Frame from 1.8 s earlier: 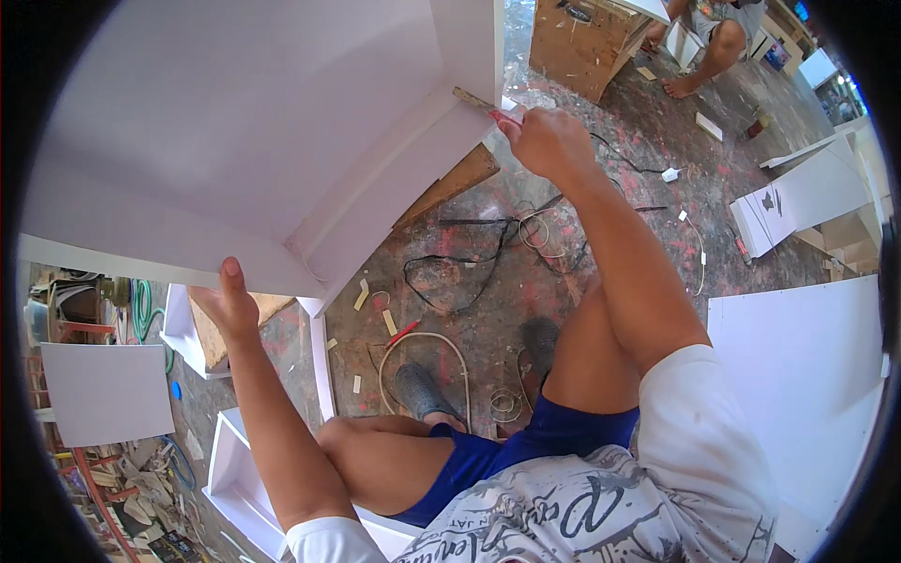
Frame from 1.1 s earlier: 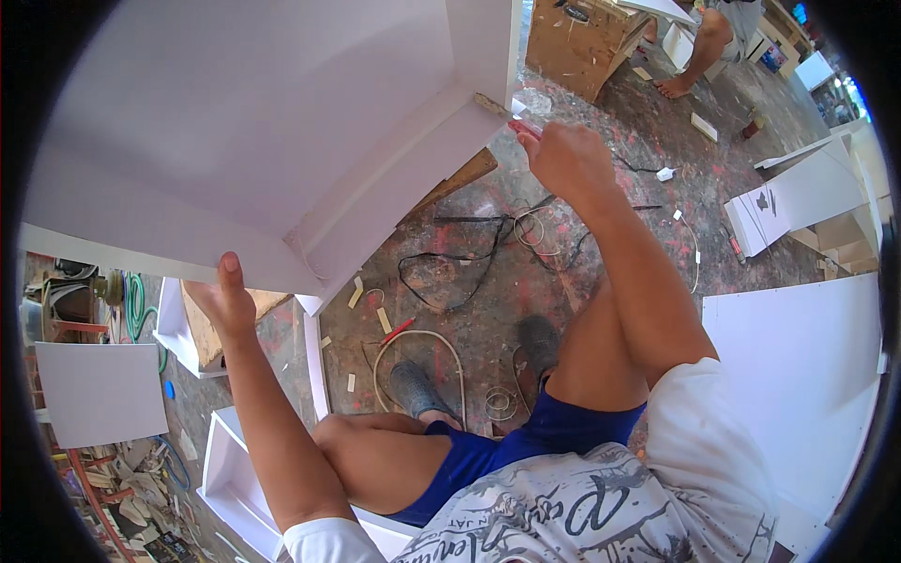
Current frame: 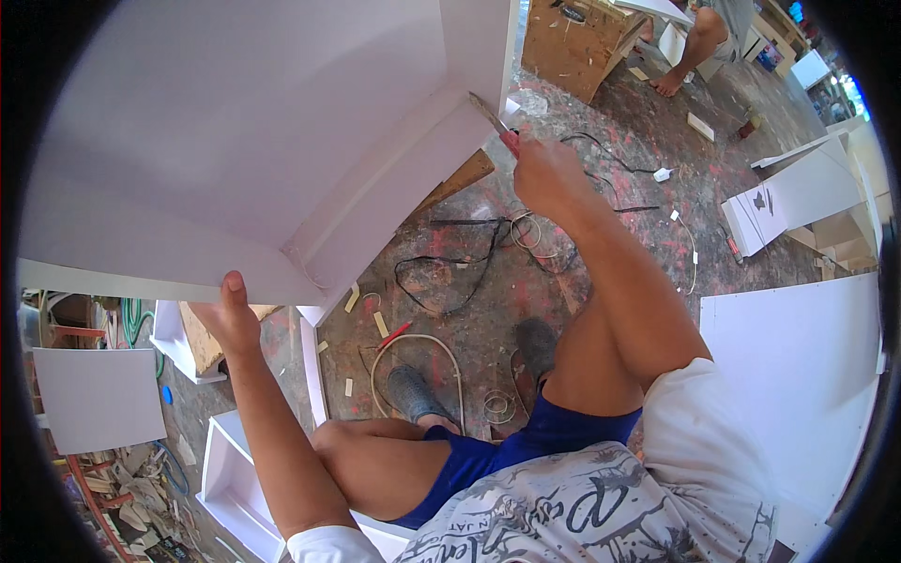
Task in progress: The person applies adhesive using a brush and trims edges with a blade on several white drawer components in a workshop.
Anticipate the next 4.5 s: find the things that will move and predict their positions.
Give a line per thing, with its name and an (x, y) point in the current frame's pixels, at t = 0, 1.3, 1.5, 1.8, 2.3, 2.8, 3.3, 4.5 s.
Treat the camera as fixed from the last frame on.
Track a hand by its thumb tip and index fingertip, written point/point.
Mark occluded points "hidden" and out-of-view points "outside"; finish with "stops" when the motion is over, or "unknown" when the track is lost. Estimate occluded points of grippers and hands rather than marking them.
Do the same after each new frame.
wide shallow white drawer: (275, 144) (293, 94) stops
red utility knife: (504, 132) (605, 214) (561, 226) (562, 231) (530, 294) (510, 307) (447, 211) (448, 130)
small white glue bottle: (662, 175) (662, 175) (662, 175) (662, 175) (669, 179) (656, 182) (653, 195) (537, 127)
left hand: (223, 273)/(214, 240) (545, 285)/(544, 233) (583, 234)/(579, 220) (560, 222)/(566, 239) (540, 297)/(534, 292) (522, 309)/(518, 298) (445, 256)/(449, 200) (446, 147)/(442, 133)
right hand: (526, 164)/(525, 155) (609, 246)/(593, 227) (583, 252)/(563, 243) (633, 199)/(630, 198) (658, 182)/(671, 177) (653, 185)/(660, 179) (651, 197)/(659, 195) (531, 132)/(537, 110)

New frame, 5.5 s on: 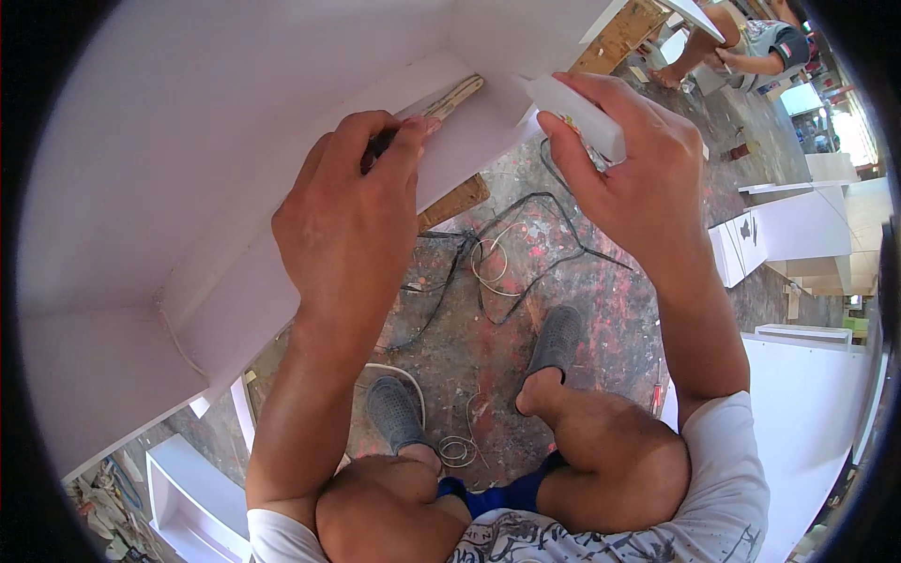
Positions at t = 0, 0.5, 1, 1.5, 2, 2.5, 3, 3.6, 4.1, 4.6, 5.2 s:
small white glue bottle: (577, 117) (568, 113) (568, 114) (564, 113) (567, 116) (607, 136) (614, 134) (559, 88) (544, 86) (538, 89) (533, 87)
left hand: (407, 154)/(418, 135) (406, 152)/(416, 130) (404, 160)/(415, 137) (405, 161)/(412, 137) (409, 153)/(419, 131) (409, 148)/(418, 122) (403, 142)/(402, 121) stops
right hand: (553, 122)/(565, 84) (542, 122)/(556, 87) (541, 118)/(557, 87) (543, 118)/(555, 89) (544, 117)/(558, 91) (577, 128)/(590, 85) (581, 129)/(592, 87) (535, 100)/(552, 70) (531, 97)/(545, 65) stops

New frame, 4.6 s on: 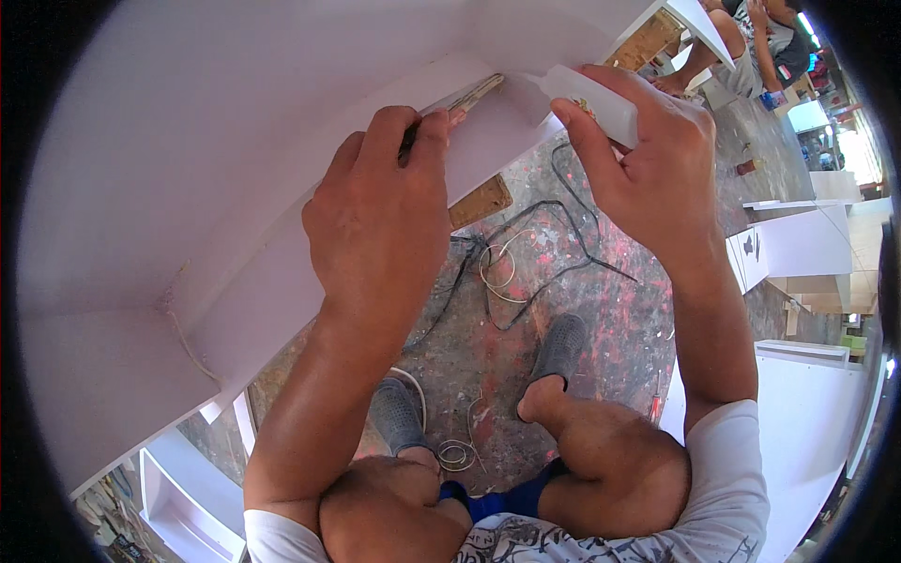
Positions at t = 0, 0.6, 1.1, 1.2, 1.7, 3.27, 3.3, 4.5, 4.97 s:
wide shallow white drawer: (239, 172) (239, 172) (239, 172) (239, 172) (239, 172) (239, 172) (239, 172) (239, 172) (145, 27)
red utility knife: (450, 114) (449, 113) (447, 113) (450, 113) (443, 112) (415, 134) (417, 132) hidden hidden
small white glue bottle: (591, 106) (590, 104) (589, 103) (588, 104) (708, 171) (593, 282) (595, 276) (670, 240) (670, 240)
left hand: (428, 146)/(428, 126) (428, 149)/(428, 129) (425, 147)/(426, 128) (423, 148)/(426, 127) (428, 149)/(432, 123) (404, 152)/(415, 123) (406, 154)/(418, 125) (333, 430)/(317, 418) (210, 432)/(145, 435)
right hand: (561, 107)/(576, 69) (561, 107)/(577, 76) (560, 108)/(574, 76) (560, 109)/(575, 81) (688, 160)/(698, 125) (598, 285)/(597, 286) (603, 280)/(603, 281) (661, 160)/(651, 139) (554, 10)/(570, 14)

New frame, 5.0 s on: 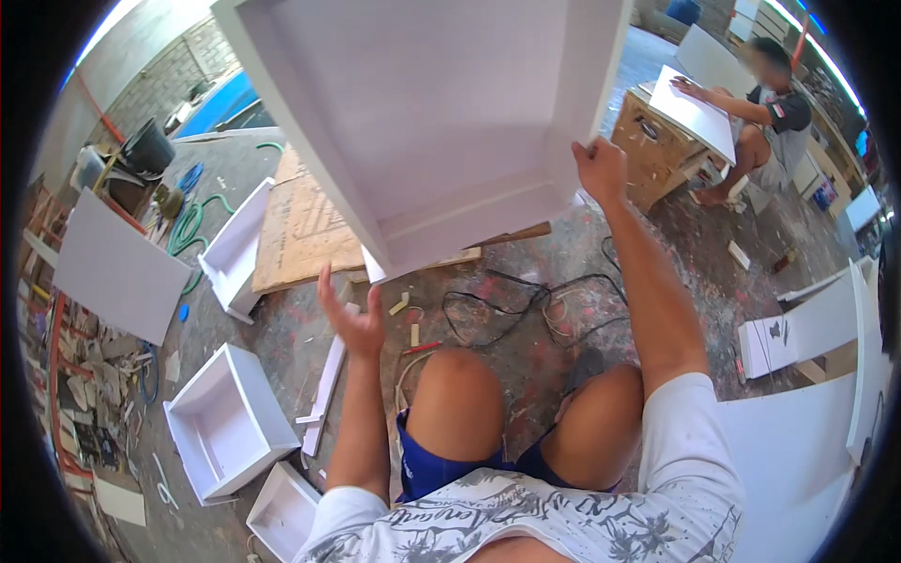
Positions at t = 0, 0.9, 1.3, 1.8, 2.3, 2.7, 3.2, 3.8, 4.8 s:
wide shallow white drawer: (436, 120) (424, 196) (439, 221) (440, 223) (447, 223) (455, 222) (607, 235) (632, 303) (616, 317)
left hand: (373, 288)/(330, 272) (318, 246)/(314, 226) (332, 255)/(332, 248) (341, 258)/(337, 247) (349, 269)/(331, 242) (363, 268)/(364, 242) (512, 213)/(520, 200) (562, 271)/(559, 275) (540, 279)/(540, 285)
right hand: (571, 148)/(582, 148) (539, 170)/(547, 169) (526, 186)/(536, 176) (447, 324)/(445, 287) (459, 320)/(478, 293) (483, 306)/(505, 275) (609, 297)/(656, 289) (664, 302)/(677, 316) (643, 294)/(657, 311)

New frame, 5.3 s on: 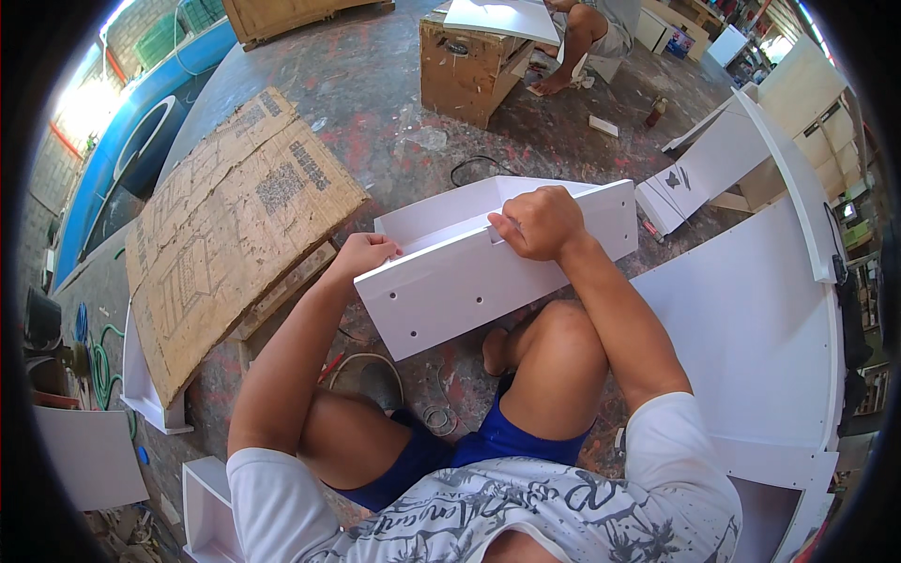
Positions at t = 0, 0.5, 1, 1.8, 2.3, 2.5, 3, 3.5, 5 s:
wide shallow white drawer: (486, 249) (485, 249) (486, 244) (479, 251) (424, 210) (428, 212) (420, 224) stops
deep white drawer: (208, 510) (208, 510) (208, 510) (208, 510) (208, 510) (208, 510) (208, 510) (208, 528) (202, 518)
left hand: (391, 250)/(396, 256) (390, 252)/(396, 257) (393, 252)/(398, 257) (407, 276)/(406, 279) (352, 298)/(349, 307) (271, 360)/(281, 367) (315, 535)/(315, 539) (272, 516)/(269, 527) (149, 514)/(154, 512)
right hand: (495, 218)/(520, 227) (493, 218)/(521, 228) (491, 229)/(517, 226) (508, 294)/(527, 255) (471, 269)/(481, 245) (466, 266)/(472, 249) (467, 262)/(467, 246) (533, 251)/(528, 239) (534, 242)/(528, 223)

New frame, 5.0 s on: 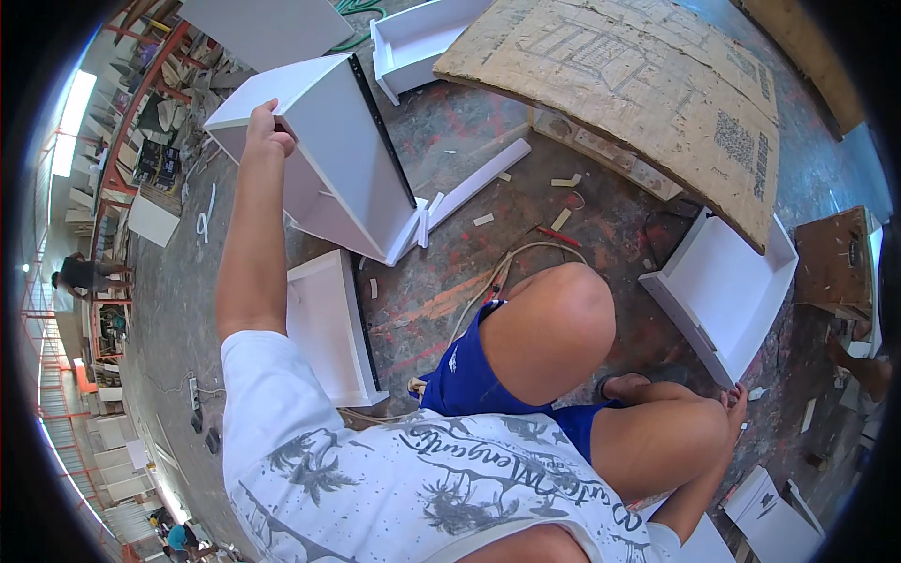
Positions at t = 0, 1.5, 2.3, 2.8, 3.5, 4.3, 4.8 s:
red utility knife: (497, 281) (497, 281) (491, 279) (504, 292) (467, 260) (497, 105) (493, 111)
deep white drawer: (321, 158) (366, 136) (353, 143) (353, 143) (353, 143) (350, 160) (365, 128)
left hand: (275, 96)/(281, 100) (339, 61)/(349, 57) (499, 292)/(488, 281) (505, 315)/(500, 293) (481, 245)/(458, 207) (284, 186)/(236, 168) (288, 190)/(253, 190)
right hand: (723, 395)/(737, 384) (724, 436)/(741, 426) (722, 426)/(736, 415) (779, 408)/(796, 382) (485, 233)/(471, 234) (526, 104)/(506, 125) (530, 115)/(520, 137)

